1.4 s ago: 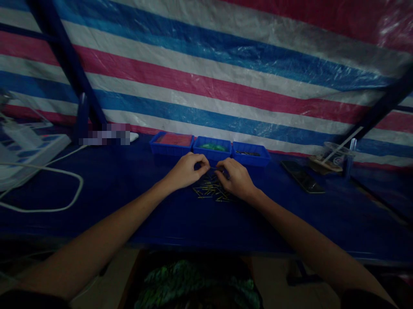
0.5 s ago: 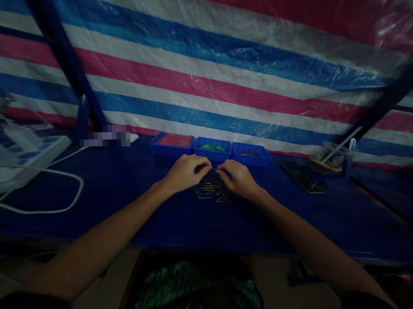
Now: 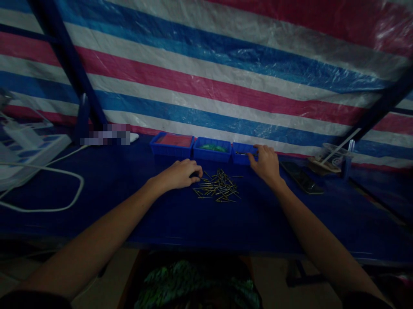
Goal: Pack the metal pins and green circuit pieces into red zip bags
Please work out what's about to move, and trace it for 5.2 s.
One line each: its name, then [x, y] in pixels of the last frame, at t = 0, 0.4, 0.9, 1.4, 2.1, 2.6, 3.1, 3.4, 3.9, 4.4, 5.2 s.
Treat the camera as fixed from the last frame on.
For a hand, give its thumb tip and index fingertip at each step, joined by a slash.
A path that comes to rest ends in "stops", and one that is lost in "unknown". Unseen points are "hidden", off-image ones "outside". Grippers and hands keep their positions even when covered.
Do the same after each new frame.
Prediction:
thin metal pin: hidden [211, 170] [213, 169] [243, 155] hidden hidden hidden hidden hidden hidden hidden
thin metal pin: hidden hidden hidden hidden hidden [212, 173] [214, 168] [241, 153] hidden hidden hidden
left hand: [197, 180]/[198, 179] [205, 169]/[207, 172] [209, 167]/[209, 171] [203, 174]/[205, 174] [212, 169]/[210, 173] [207, 171]/[206, 174] [210, 165]/[207, 174] [216, 165]/[211, 167] [208, 171]/[209, 172] [216, 161]/[219, 159] [215, 176]/[215, 177]
right hand: [250, 152]/[253, 146] [213, 178]/[211, 174] [215, 173]/[216, 174] [247, 152]/[250, 144] [235, 153]/[233, 155] [221, 170]/[222, 165] [218, 171]/[217, 170] [247, 149]/[249, 146] [219, 172]/[219, 167] [225, 165]/[225, 167] [223, 172]/[224, 172]

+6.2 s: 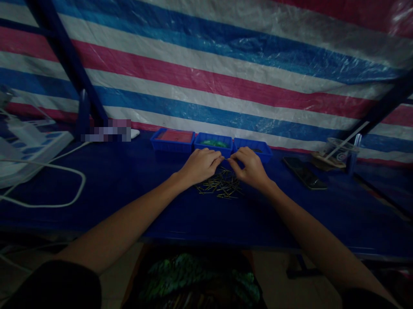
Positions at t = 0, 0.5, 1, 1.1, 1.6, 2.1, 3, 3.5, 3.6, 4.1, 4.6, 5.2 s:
pile of metal pins: [219, 184] [219, 184] [219, 184] [219, 184] [219, 184] [219, 184] [219, 184] [219, 184] [219, 184] [219, 184] [210, 187] [219, 185]
thin metal pin: [226, 159] [242, 150] hidden hidden hidden hidden hidden hidden hidden hidden hidden hidden
thin metal pin: hidden hidden hidden [218, 175] [226, 160] [246, 146] hidden hidden hidden hidden hidden hidden
left hand: [222, 159]/[218, 164] [218, 179]/[219, 178] [213, 175]/[212, 177] [214, 174]/[213, 176] [223, 162]/[222, 163] [212, 167]/[222, 165] [220, 158]/[218, 164] [221, 172]/[218, 170] [217, 169]/[215, 168] [201, 179]/[205, 181] [206, 178]/[206, 181] [215, 164]/[215, 165]
right hand: [228, 160]/[231, 164] [240, 153]/[241, 150] [220, 175]/[221, 172] [220, 177]/[221, 175] [229, 157]/[229, 163] [251, 145]/[250, 143] [232, 154]/[230, 157] [239, 155]/[242, 155] [228, 165]/[230, 167] [221, 181]/[220, 179] [216, 185]/[216, 186] [227, 161]/[227, 167]

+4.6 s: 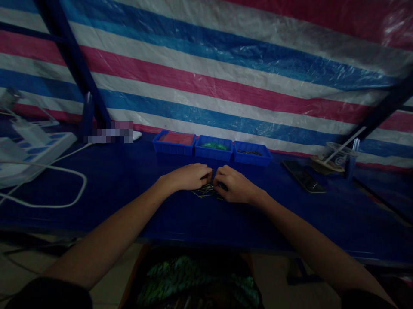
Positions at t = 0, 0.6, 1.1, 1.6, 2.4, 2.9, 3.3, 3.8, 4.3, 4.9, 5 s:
pile of metal pins: [210, 189] [219, 187] [219, 187] [224, 188] [223, 192] [216, 186] stops
thin metal pin: hidden [221, 165] [229, 158] hidden hidden hidden hidden hidden hidden hidden hidden
thin metal pin: hidden hidden hidden hidden hidden [216, 168] [224, 164] [247, 151] hidden hidden hidden
thin metal pin: hidden hidden hidden hidden hidden [255, 218] [255, 218] [255, 216] [218, 164] [221, 161] [224, 160]
left hand: [206, 180]/[206, 183] [215, 166]/[215, 167] [216, 167]/[213, 172] [215, 202]/[213, 193] [223, 205]/[220, 199] [213, 169]/[211, 171] [220, 167]/[218, 169] [252, 216]/[253, 216] [218, 162]/[216, 160] [219, 160]/[217, 168] [219, 160]/[218, 165]
right hand: [216, 188]/[216, 189] [227, 164]/[227, 169] [234, 158]/[233, 160] [233, 161]/[233, 157] [222, 172]/[221, 171] [221, 173]/[220, 169] [230, 161]/[230, 166] [250, 151]/[251, 146] [222, 169]/[220, 167] [223, 166]/[221, 163] [230, 160]/[228, 161]

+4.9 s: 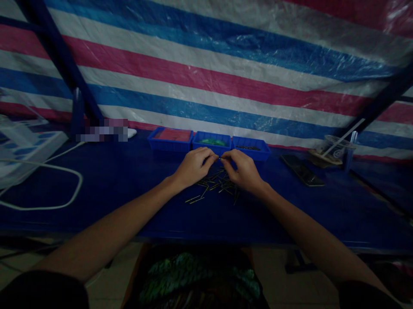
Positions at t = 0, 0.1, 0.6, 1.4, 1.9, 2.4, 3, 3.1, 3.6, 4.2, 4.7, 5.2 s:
thin metal pin: hidden hidden hidden [188, 176] [192, 175] [210, 169] [217, 165] [218, 165] [243, 148] hidden hidden hidden
thin metal pin: hidden hidden hidden hidden hidden hidden hidden hidden hidden [214, 172] [218, 166] [245, 148]
left hand: [217, 156]/[216, 164] [217, 156]/[217, 161] [200, 213]/[202, 171] [196, 158]/[199, 157] [189, 178]/[191, 174] [205, 170]/[204, 173] [214, 166]/[213, 168] [215, 165]/[213, 169] [202, 184]/[200, 182] [213, 174]/[209, 181] [214, 165]/[212, 171] [199, 180]/[201, 180]
right hand: [222, 162]/[220, 159] [229, 155]/[227, 157] [238, 188]/[237, 152] [219, 188]/[214, 161] [218, 187]/[214, 168] [219, 175]/[217, 163] [222, 169]/[221, 168] [220, 171]/[220, 167] [250, 145]/[256, 138] [218, 178]/[218, 176] [219, 172]/[219, 167] [249, 147]/[252, 144]

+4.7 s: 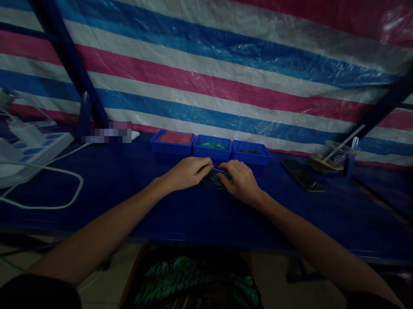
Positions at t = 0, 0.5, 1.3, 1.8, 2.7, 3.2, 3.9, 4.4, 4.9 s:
thin metal pin: [217, 169] [245, 152] hidden hidden hidden hidden hidden hidden hidden
left hand: [213, 168]/[211, 174] [199, 183]/[201, 183] [214, 171]/[209, 179] [213, 167]/[210, 174] [200, 181]/[202, 176] [209, 178]/[211, 172] [210, 171]/[209, 173] [211, 175]/[211, 177] [212, 174]/[212, 175]
right hand: [218, 175]/[219, 171] [249, 151]/[251, 149] [217, 177]/[217, 177] [218, 176]/[218, 173] [219, 169]/[211, 166] [219, 175]/[220, 178] [217, 171]/[217, 175] [215, 176]/[216, 177] [218, 169]/[216, 174]

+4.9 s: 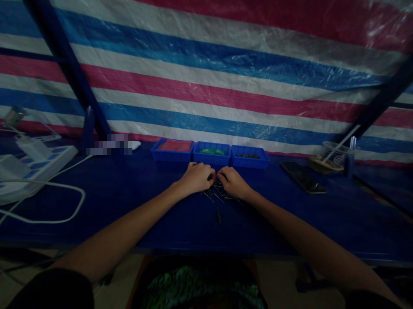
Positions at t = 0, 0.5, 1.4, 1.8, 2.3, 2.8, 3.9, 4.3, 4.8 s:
thin metal pin: hidden hidden [218, 171] [216, 169] [217, 166] [243, 156] hidden hidden hidden
thin metal pin: hidden hidden hidden hidden hidden hidden [217, 171] [217, 173] [246, 154]
left hand: [213, 180]/[213, 181] [211, 179]/[211, 182] [216, 174]/[217, 177] [213, 167]/[213, 172] [214, 168]/[210, 176] [194, 167]/[198, 163] [214, 173]/[215, 171] [214, 171]/[213, 178] [220, 214]/[221, 215]
right hand: [218, 175]/[217, 180] [222, 184]/[221, 183] [219, 173]/[221, 182] [218, 173]/[217, 175] [221, 170]/[219, 172] [249, 153]/[253, 150] [222, 172]/[221, 175] [220, 176]/[219, 175] [252, 155]/[249, 153]

